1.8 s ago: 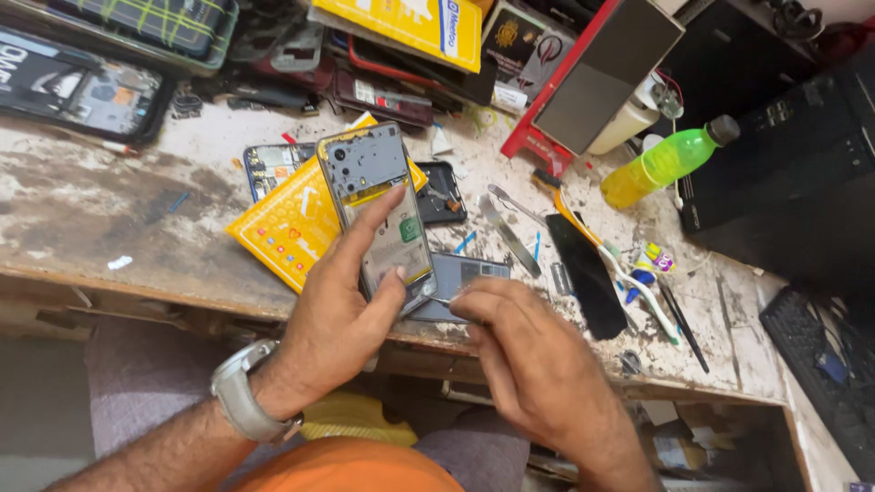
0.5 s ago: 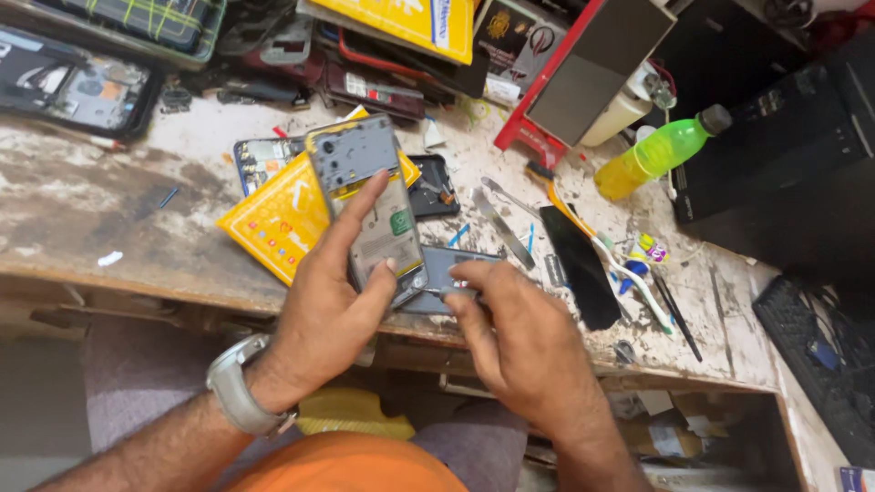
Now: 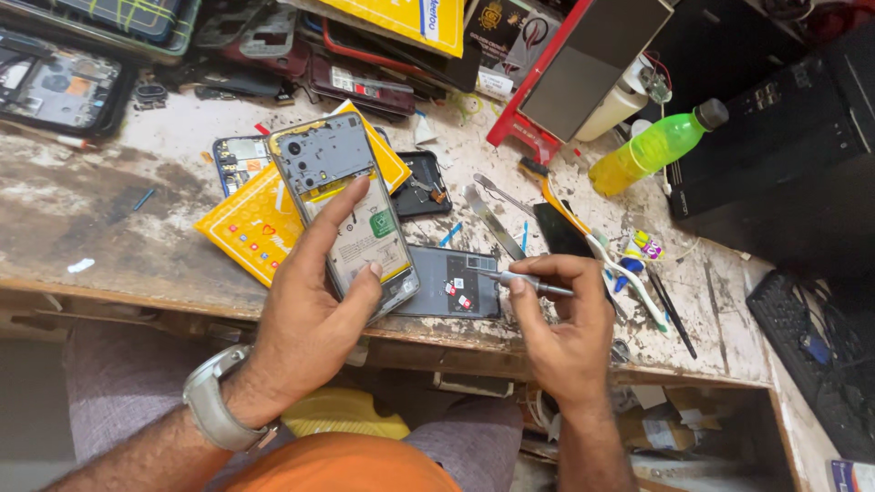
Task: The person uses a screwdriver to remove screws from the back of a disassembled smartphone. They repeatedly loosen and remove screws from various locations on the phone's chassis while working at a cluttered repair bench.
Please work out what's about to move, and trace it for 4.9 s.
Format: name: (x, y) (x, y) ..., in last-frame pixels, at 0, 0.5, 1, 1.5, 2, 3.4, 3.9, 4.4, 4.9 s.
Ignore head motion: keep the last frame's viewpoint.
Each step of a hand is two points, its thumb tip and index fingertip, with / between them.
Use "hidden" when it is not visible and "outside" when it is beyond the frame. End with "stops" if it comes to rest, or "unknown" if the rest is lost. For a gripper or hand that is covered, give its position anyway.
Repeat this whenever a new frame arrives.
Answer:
opened smartphone with exposed battery: (344, 216) (350, 221) (357, 236) (363, 235) (364, 239) (336, 208) (332, 217) (337, 204) (329, 214)
small silver precision screwdriver: (526, 283) (508, 289) (473, 289) (470, 289) (470, 291) (436, 303) (414, 312) (440, 296) (497, 284)
left hand: (370, 274)/(359, 183) (374, 278)/(375, 202) (394, 278)/(396, 258) (390, 271)/(392, 260) (387, 271)/(394, 252) (361, 273)/(356, 182) (361, 274)/(355, 184) (363, 276)/(358, 188) (362, 275)/(351, 185)
right hand: (520, 282)/(535, 265) (498, 288)/(510, 271) (471, 300)/(502, 281) (468, 301)/(499, 283) (468, 301)/(499, 287) (437, 318)/(434, 286) (429, 320)/(429, 281) (429, 314)/(439, 272) (481, 291)/(509, 264)

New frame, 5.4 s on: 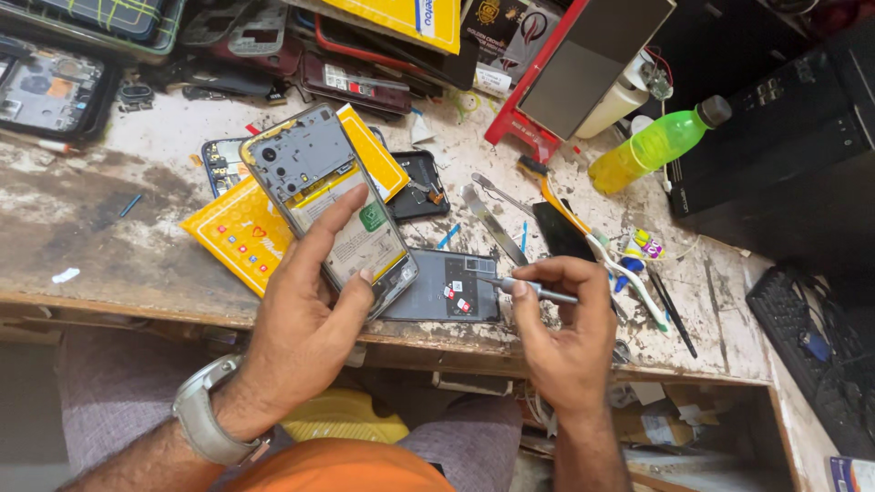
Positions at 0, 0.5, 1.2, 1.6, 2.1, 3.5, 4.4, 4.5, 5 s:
opened smartphone with exposed battery: (330, 212) (325, 213) (326, 213) (327, 217) (329, 219) (356, 244) stops
small silver precision screwdriver: (529, 288) (516, 305) (521, 285) (534, 274) (549, 261) (467, 285) (454, 295) stops
tiny red and white sticker: (450, 292) (447, 293) (453, 269) (442, 268) (434, 275) stops
left hand: (360, 281)/(357, 195) (356, 283)/(354, 198) (357, 284)/(356, 200) (358, 286)/(355, 204) (358, 289)/(359, 203) (383, 279)/(382, 270) stops
right hand: (523, 288)/(545, 269) (491, 334)/(461, 298) (487, 310)/(468, 273) (476, 308)/(447, 268) (553, 247)/(557, 223) (464, 298)/(488, 269) (454, 312)/(475, 288) stops

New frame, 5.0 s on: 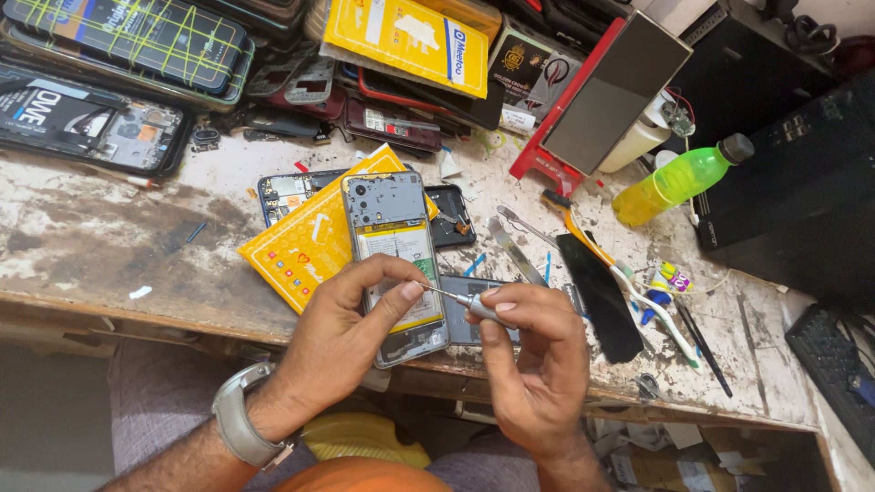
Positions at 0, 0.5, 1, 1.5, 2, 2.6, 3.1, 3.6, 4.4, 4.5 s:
opened smartphone with exposed battery: (394, 267) (396, 269) (393, 261) (368, 235) (368, 232) (363, 236) (365, 227) (372, 240) stops
small silver precision screwdriver: (484, 309) (481, 309) (495, 304) (452, 340) (432, 338) (410, 338) (430, 309) (416, 332) (524, 293) (530, 295)
left hand: (416, 292)/(420, 287) (416, 293)/(420, 288) (408, 286)/(422, 259) (387, 293)/(387, 208) (388, 292)/(388, 209) (385, 294)/(384, 209) (387, 296)/(383, 212) (387, 297)/(385, 212) (387, 305)/(396, 230) (388, 302)/(401, 237)
right hand: (486, 327)/(508, 309) (484, 330)/(502, 310) (495, 324)/(522, 304) (459, 354)/(474, 340) (452, 365)/(451, 349) (437, 361)/(428, 319) (438, 360)/(431, 322) (432, 372)/(425, 336) (514, 290)/(528, 277) (519, 293)/(534, 278)

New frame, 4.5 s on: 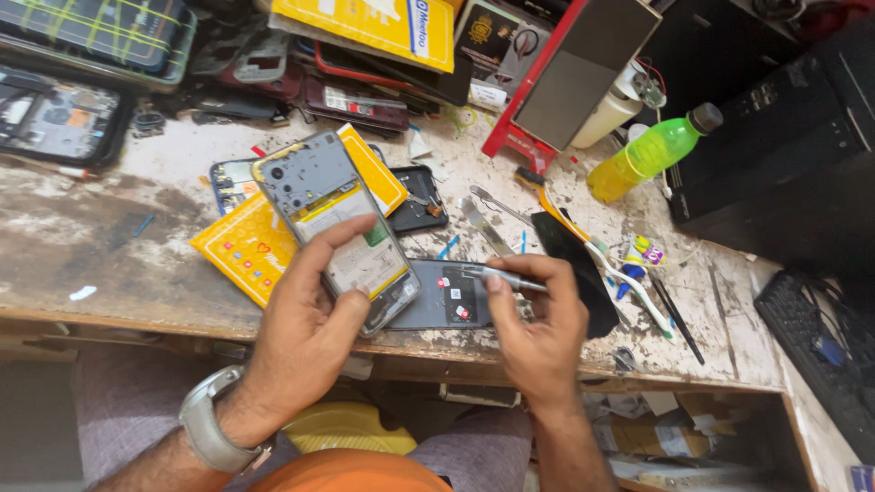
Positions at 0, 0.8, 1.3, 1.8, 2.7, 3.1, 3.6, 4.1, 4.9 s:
opened smartphone with exposed battery: (338, 232) (358, 248) (361, 255) (359, 254) (339, 232) (338, 228) (336, 236) (337, 224) (332, 225)
small silver precision screwdriver: (505, 279) (465, 298) (461, 306) (460, 301) (410, 325) (408, 320) (398, 327) (401, 313) (463, 298)
left hand: (359, 295)/(368, 226) (388, 289)/(392, 277) (385, 290)/(390, 283) (382, 283)/(392, 267) (354, 287)/(358, 204) (355, 287)/(355, 203) (352, 285)/(350, 201) (353, 285)/(352, 201) (359, 288)/(359, 205)
right hand: (493, 277)/(508, 261) (459, 309)/(479, 285) (455, 316)/(474, 295) (458, 313)/(478, 291) (417, 341)/(428, 324) (409, 344)/(417, 308) (410, 350)/(420, 318) (413, 341)/(433, 324) (402, 340)/(394, 301)

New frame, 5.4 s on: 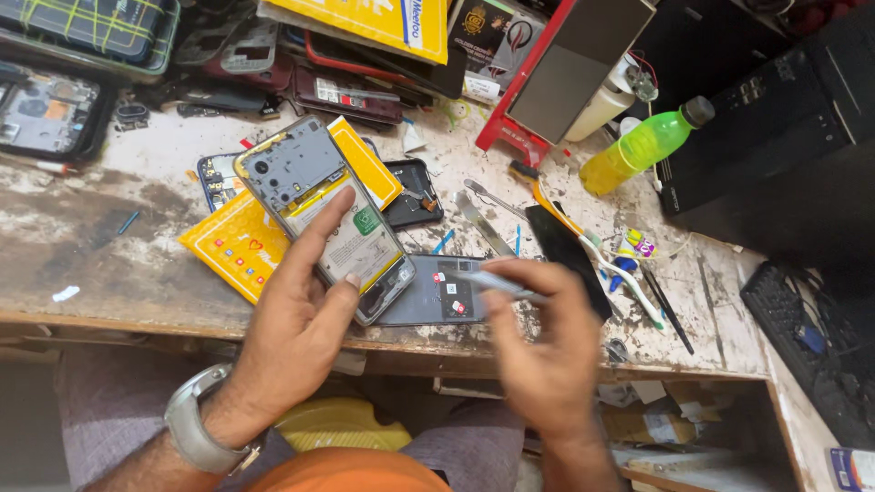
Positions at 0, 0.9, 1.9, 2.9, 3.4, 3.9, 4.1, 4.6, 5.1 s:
opened smartphone with exposed battery: (325, 220) (335, 235) (353, 248) (353, 253) (355, 254) (325, 225) (327, 227) (333, 226) (335, 226)
small silver precision screwdriver: (498, 284) (493, 290) (464, 296) (441, 295) (439, 292) (450, 311) (445, 318) (429, 312) (430, 313)
left hand: (354, 285)/(350, 197) (364, 294)/(363, 214) (383, 289)/(387, 275) (363, 267)/(377, 275) (364, 266)/(380, 275) (353, 278)/(354, 205) (349, 284)/(352, 201) stops
right hand: (485, 297)/(498, 268) (484, 291)/(491, 273) (462, 308)/(477, 282) (437, 307)/(453, 282) (438, 308)/(454, 285) (459, 324)/(474, 307) (451, 328)/(464, 311) (436, 327)/(445, 310) (433, 329)/(425, 300)

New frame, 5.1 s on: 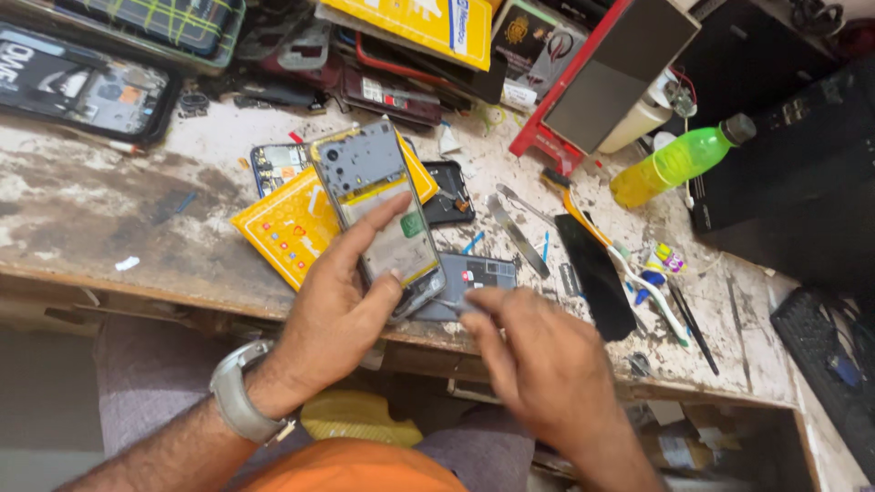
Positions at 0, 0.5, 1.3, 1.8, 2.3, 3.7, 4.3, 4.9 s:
opened smartphone with exposed battery: (379, 220) (371, 224) (366, 221) (368, 212) (372, 219) (396, 242) stops
small silver precision screwdriver: (468, 310) (441, 307) (455, 309) (468, 305) (546, 308) (507, 285) (504, 287) (498, 292)
left hand: (390, 279)/(399, 200) (387, 275)/(397, 194) (384, 272)/(390, 190) (390, 276)/(390, 194) (392, 282)/(399, 201) (425, 276)/(430, 270) stops
right hand: (469, 327)/(465, 297) (468, 332)/(464, 298) (464, 324)/(466, 289) (470, 317)/(476, 290) (531, 309)/(544, 293) (499, 293)/(523, 273) (502, 295)/(525, 278) (492, 306)/(522, 289)

